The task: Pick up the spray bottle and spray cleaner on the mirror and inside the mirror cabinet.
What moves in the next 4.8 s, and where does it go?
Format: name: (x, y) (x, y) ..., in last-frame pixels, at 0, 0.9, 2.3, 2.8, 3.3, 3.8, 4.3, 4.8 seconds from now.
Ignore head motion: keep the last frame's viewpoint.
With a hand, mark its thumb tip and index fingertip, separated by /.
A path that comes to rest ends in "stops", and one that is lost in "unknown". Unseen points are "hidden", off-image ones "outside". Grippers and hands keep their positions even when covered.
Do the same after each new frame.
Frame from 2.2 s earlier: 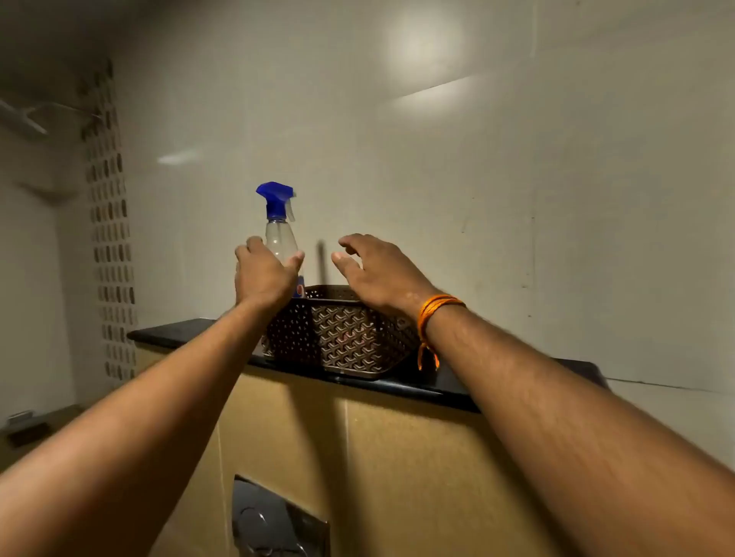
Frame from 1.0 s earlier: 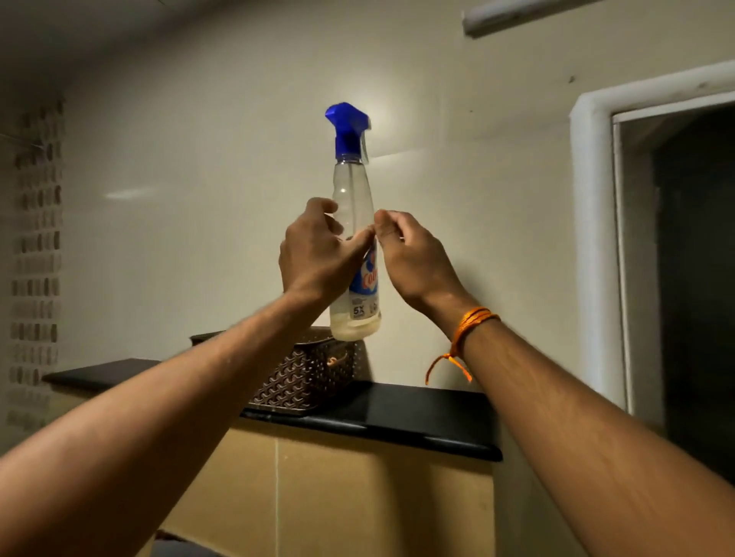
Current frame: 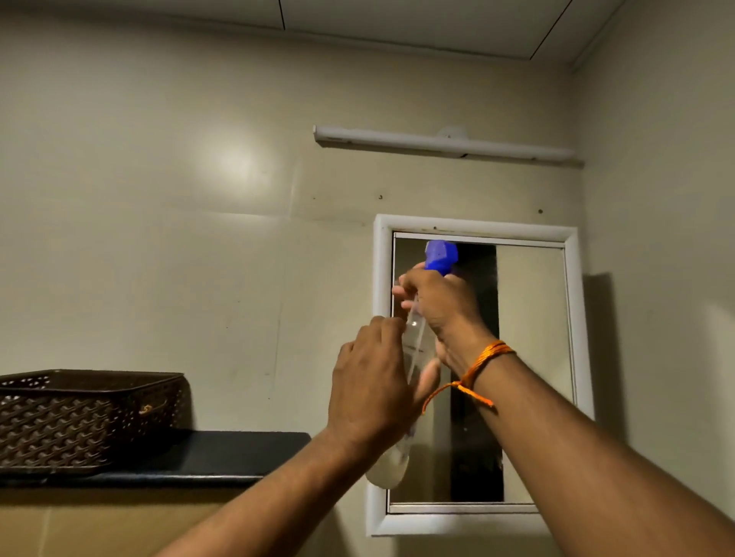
clear spray bottle with blue nozzle: (416, 358) (495, 350) (525, 367) (555, 348) (607, 356) (647, 373) (676, 419) (693, 488)
left hand: (439, 358)/(408, 336) (380, 394)/(398, 339) (392, 399)/(403, 339) (389, 401)/(400, 339) (388, 400)/(400, 341) (410, 405)/(411, 347) (496, 433)/(508, 376) (544, 500)/(551, 436)
right hand: (403, 282)/(403, 278) (470, 249)/(467, 276) (489, 272)/(525, 233) (531, 250)/(577, 218) (579, 253)/(594, 253) (624, 269)/(631, 271) (631, 312)/(642, 311) (646, 367)/(658, 375)

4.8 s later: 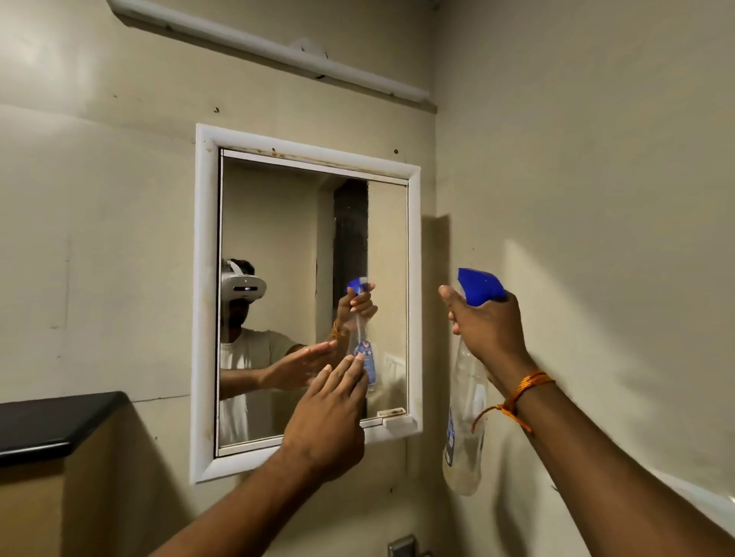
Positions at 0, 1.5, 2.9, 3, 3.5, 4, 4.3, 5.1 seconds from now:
clear spray bottle with blue nozzle: (469, 382) outside outside outside outside outside (242, 544) (234, 399)
left hand: (361, 414)/(373, 357) (362, 497)/(369, 433) (259, 534)/(266, 462) (249, 536)/(257, 462) (178, 541)/(177, 470) (164, 516)/(167, 444) (182, 468)/(192, 396) (195, 380)/(219, 311)
right hand: (447, 287)/(458, 295) (448, 457)/(460, 451) (310, 529)/(333, 498) (289, 537)/(317, 486) outside/(224, 508) (179, 505)/(223, 431) (194, 436)/(236, 384) (193, 290)/(239, 253)

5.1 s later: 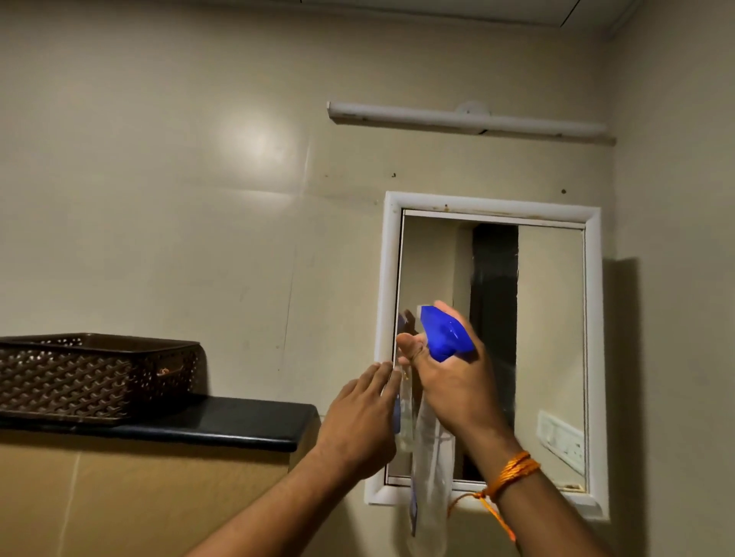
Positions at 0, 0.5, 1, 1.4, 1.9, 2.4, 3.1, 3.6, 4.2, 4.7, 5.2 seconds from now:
clear spray bottle with blue nozzle: (433, 439) (464, 390) (523, 403) (597, 427) (662, 484) (593, 533) outside outside outside outside outside
left hand: (384, 411)/(404, 351) (408, 369)/(426, 313) (428, 391)/(440, 334) (439, 413)/(455, 358) (471, 443)/(482, 385) (447, 457)/(459, 403) (464, 490)/(475, 433) (455, 524)/(467, 470) outside/(434, 518) outside/(438, 539) outside/(538, 515)
right hand: (402, 337)/(434, 305) (424, 286)/(452, 266) (485, 297)/(518, 265) (562, 309)/(596, 283) (607, 358)/(641, 331) (510, 420)/(528, 363) (609, 486)/(644, 444) (623, 556)/(664, 525) outside outside outside

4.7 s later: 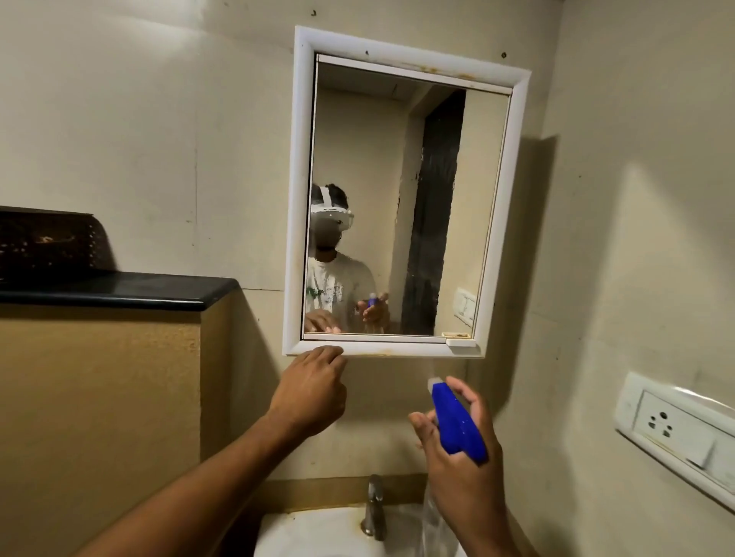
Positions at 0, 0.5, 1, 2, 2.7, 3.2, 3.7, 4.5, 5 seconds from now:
clear spray bottle with blue nozzle: (436, 517) (480, 522) (494, 500) (513, 531) (418, 539) (325, 546) (328, 532) (397, 488) (391, 479)
mirrored cabinet door: (404, 201) (404, 201) (404, 201) (410, 201) (336, 194) (245, 173) (250, 177) (243, 182) (244, 180)
left hand: (331, 392)/(340, 372) (409, 381)/(423, 350) (465, 366)/(475, 324) (500, 396)/(485, 375) (348, 427)/(316, 457) (160, 405)/(149, 420) (165, 400)/(158, 408) (171, 402)/(148, 415) (177, 405)/(150, 414)
right hand: (409, 422)/(446, 380) (461, 427)/(499, 394) (475, 412)/(510, 383) (493, 446)/(522, 411) unknown

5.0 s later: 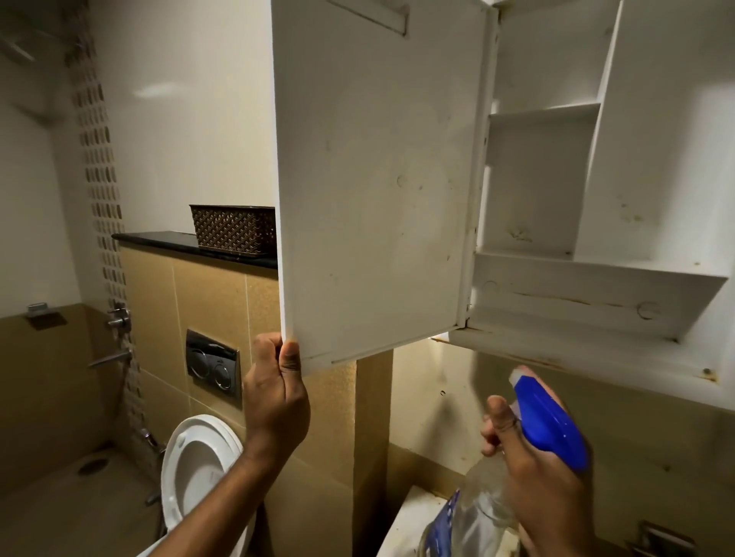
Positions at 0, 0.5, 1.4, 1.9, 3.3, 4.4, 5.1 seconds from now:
clear spray bottle with blue nozzle: (482, 500) (429, 502) (483, 452) (435, 424) (461, 379) (486, 316) (418, 258)
mirrored cabinet door: (387, 167) (387, 167) (387, 168) (385, 166) (389, 170) (383, 184) (376, 194)
left hand: (291, 346)/(290, 350) (292, 347)/(292, 351) (285, 259)/(295, 272) (289, 263)/(295, 275) (292, 264)/(295, 274) (281, 204)/(294, 233) (282, 139)/(287, 165)
right hand: (488, 406)/(502, 376) (382, 422)/(422, 351) (491, 360)/(512, 326) (413, 348)/(463, 269) (449, 301)/(475, 226) (504, 200)/(505, 197) (385, 141)/(404, 101)

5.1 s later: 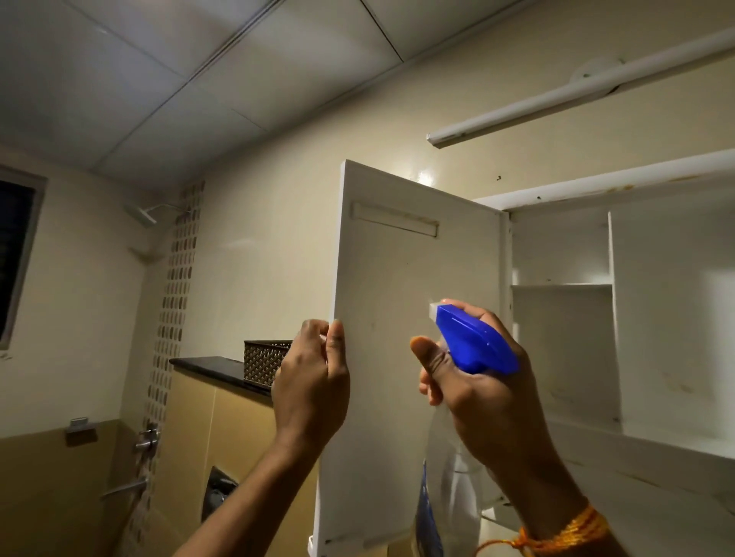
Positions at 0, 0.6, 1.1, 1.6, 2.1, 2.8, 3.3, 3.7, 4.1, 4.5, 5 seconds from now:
clear spray bottle with blue nozzle: (451, 454) (509, 404) (512, 367) (472, 357) (452, 390) (542, 424) (604, 443) (661, 448) (632, 447) (586, 383) (561, 344)
mirrored cabinet door: (411, 362) (420, 360) (416, 356) (414, 359) (412, 361) (416, 353) (425, 346) stops
left hand: (336, 327)/(336, 343) (336, 310)/(335, 339) (334, 310)/(334, 340) (336, 309)/(335, 340) (336, 310)/(334, 340) (337, 321)/(324, 292) (589, 388)/(552, 331) (669, 402)/(657, 339) (653, 362)/(677, 340) (615, 283)/(596, 285) (587, 252)/(572, 249)
right hand: (420, 347)/(435, 310) (501, 295)/(530, 271) (510, 259)/(517, 267) (455, 256)/(457, 240) (413, 288)/(414, 284) (505, 302)/(519, 290) (552, 307)/(590, 276) (593, 306)/(625, 280) (605, 338)/(634, 291) (646, 392)/(661, 371) (648, 402)/(660, 395)

